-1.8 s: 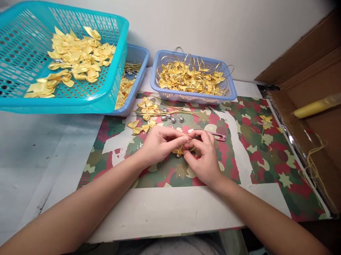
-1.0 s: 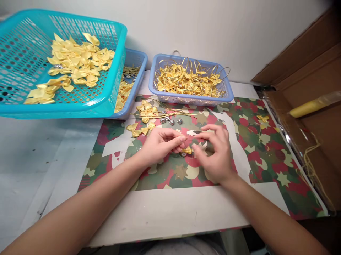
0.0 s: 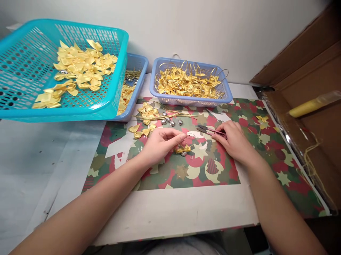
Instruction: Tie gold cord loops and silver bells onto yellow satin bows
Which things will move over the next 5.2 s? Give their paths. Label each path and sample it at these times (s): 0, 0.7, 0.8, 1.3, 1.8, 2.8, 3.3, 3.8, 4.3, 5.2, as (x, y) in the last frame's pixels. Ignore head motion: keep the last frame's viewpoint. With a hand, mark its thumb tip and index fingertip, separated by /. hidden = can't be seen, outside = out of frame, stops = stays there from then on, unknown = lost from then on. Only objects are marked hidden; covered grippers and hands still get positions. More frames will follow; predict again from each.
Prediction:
yellow satin bow with bell and gold loop: (183, 149) (180, 150) (180, 150) (179, 150) (179, 150) (182, 149) (185, 145) (188, 144) (190, 144) (191, 147)
pink thread snips: (211, 131) (199, 146) (198, 146) (197, 146) (197, 146) (212, 133) stops
left hand: (188, 136)/(187, 142) (188, 135)/(187, 142) (188, 135)/(187, 141) (189, 135)/(188, 141) (189, 135)/(188, 142) (173, 134)/(171, 133) (186, 150)/(175, 155) (183, 144)/(174, 154) (185, 146)/(178, 155) (186, 151)/(180, 158)
right hand: (213, 133)/(217, 133) (199, 150)/(205, 148) (198, 149)/(204, 147) (195, 148)/(202, 147) (194, 146)/(201, 147) (195, 137)/(199, 142) (191, 141)/(191, 146) (193, 144)/(193, 149) (195, 152)/(197, 157) (197, 155)/(199, 163)

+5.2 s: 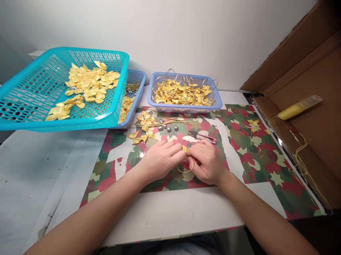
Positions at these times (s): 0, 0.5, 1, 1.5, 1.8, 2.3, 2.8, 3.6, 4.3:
yellow satin bow with bell and gold loop: (185, 150) (189, 151) (186, 158) (183, 151) (187, 149) (184, 153) (186, 154) (188, 156) (187, 157)
left hand: (181, 154)/(176, 161) (184, 155)/(178, 164) (178, 155)/(184, 150) (184, 147)/(180, 153) (184, 152)/(179, 153) (182, 154)/(179, 158) (184, 158)/(182, 160) (183, 157)/(182, 165) (185, 160)/(181, 167)
right hand: (191, 157)/(192, 165) (193, 156)/(200, 167) (194, 159)/(198, 168) (191, 161)/(197, 166) (192, 155)/(195, 163) (189, 156)/(189, 159) (192, 156)/(191, 166) (192, 159)/(198, 169) (191, 159)/(194, 170)

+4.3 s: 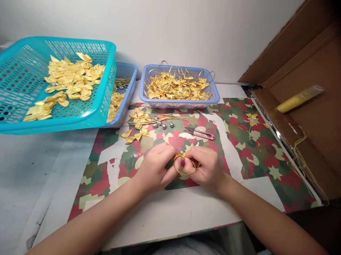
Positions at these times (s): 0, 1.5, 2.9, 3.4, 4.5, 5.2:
pink thread snips: (200, 133) (200, 133) (200, 133) (204, 131) (198, 150) (198, 152)
left hand: (181, 158)/(177, 166) (181, 160)/(180, 168) (185, 160)/(176, 160) (186, 161)/(191, 144) stops
right hand: (187, 158)/(190, 169) (188, 160)/(194, 172) (196, 138)/(198, 135) (204, 134)/(207, 133) (195, 156)/(201, 150) (196, 157)/(203, 152)

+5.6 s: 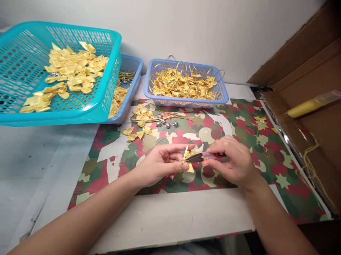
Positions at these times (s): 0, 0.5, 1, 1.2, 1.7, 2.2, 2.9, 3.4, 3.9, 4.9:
yellow satin bow with bell and gold loop: (189, 159) (188, 159) (187, 160) (186, 162) (185, 164) (186, 165) (186, 164) (188, 160) (188, 156) (184, 156)
pink thread snips: (205, 157) (204, 156) (207, 156) (205, 156) (205, 158) (204, 158) (203, 158) (211, 138) (206, 140) (207, 140)
left hand: (192, 167)/(195, 146) (191, 167)/(195, 147) (190, 168)/(195, 147) (189, 167)/(195, 147) (188, 167)/(197, 154) (188, 168)/(196, 157) (187, 165)/(196, 154) (188, 165)/(195, 152) (188, 159)/(192, 144) (187, 159)/(183, 150)
right hand: (202, 161)/(209, 157) (201, 161)/(209, 157) (203, 163)/(210, 155) (202, 164)/(210, 156) (203, 166)/(209, 158) (202, 167)/(209, 159) (201, 164)/(209, 159) (207, 140)/(213, 139) (202, 156)/(188, 157) (205, 147)/(197, 142)

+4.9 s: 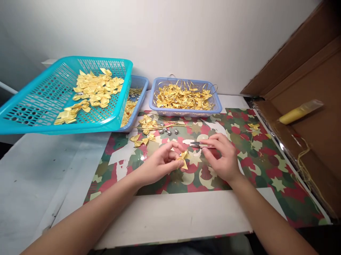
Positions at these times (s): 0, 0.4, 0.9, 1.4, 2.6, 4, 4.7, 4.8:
yellow satin bow with bell and gold loop: (183, 159) (186, 162) (200, 126) (200, 98) hidden hidden hidden hidden
yellow satin bow: hidden hidden hidden hidden hidden (89, 93) (169, 162) (183, 170)
left hand: (185, 161)/(183, 154) (186, 161)/(176, 162) (186, 157)/(181, 162) (188, 168)/(183, 170) (155, 133)/(151, 126) (98, 92)/(89, 94) (164, 163)/(163, 153) (183, 168)/(184, 157)
right hand: (201, 151)/(194, 146) (193, 157)/(189, 160) (201, 111)/(204, 118) (200, 96)/(201, 95) (195, 156)/(193, 159) (195, 157)/(193, 161) (190, 166)/(185, 157) (188, 166)/(183, 160)

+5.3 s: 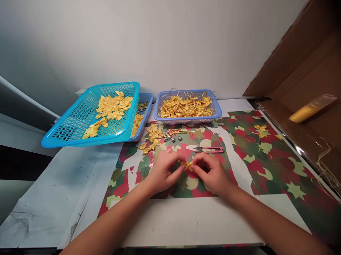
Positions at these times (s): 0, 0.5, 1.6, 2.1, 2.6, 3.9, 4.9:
yellow satin bow: (187, 166) (188, 166) (190, 183) (189, 183) (167, 150) (178, 160) (169, 150)
left hand: (184, 166)/(185, 166) (184, 167)/(182, 169) (190, 175)/(183, 181) (189, 174)/(180, 180) (163, 153)/(161, 154) (175, 158)/(180, 155) (167, 150)/(169, 145)
right hand: (192, 165)/(193, 167) (194, 167)/(193, 172) (193, 179)/(202, 183) (192, 179)/(200, 182) (290, 121)/(283, 123) (209, 149)/(207, 156) (295, 129)/(293, 131)

